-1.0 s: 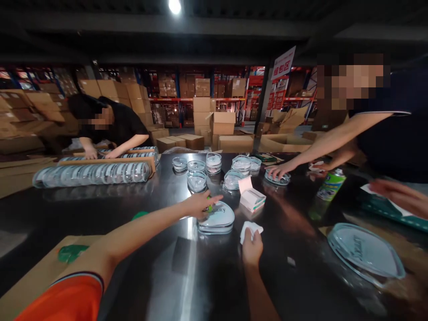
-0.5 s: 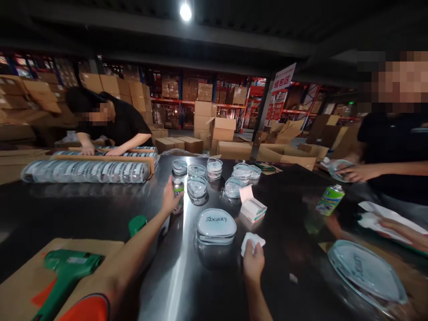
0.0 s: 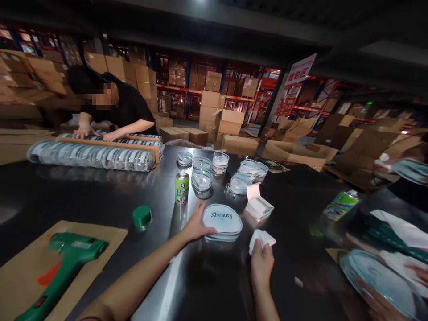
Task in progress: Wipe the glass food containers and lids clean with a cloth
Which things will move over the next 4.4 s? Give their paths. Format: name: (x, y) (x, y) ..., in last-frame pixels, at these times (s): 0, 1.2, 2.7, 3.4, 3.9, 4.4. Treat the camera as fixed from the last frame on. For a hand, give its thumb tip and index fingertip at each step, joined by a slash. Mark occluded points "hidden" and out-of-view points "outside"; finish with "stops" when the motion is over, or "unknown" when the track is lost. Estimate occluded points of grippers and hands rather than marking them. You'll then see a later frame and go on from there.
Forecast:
white wiping cloth: hidden (220, 216) (234, 219) (229, 218) (226, 228) (261, 224)
left hand: (216, 231)/(207, 202) (220, 239)/(213, 209) (219, 240)/(214, 210) (219, 241)/(215, 211) (218, 241)/(215, 211) (214, 238)/(213, 210)

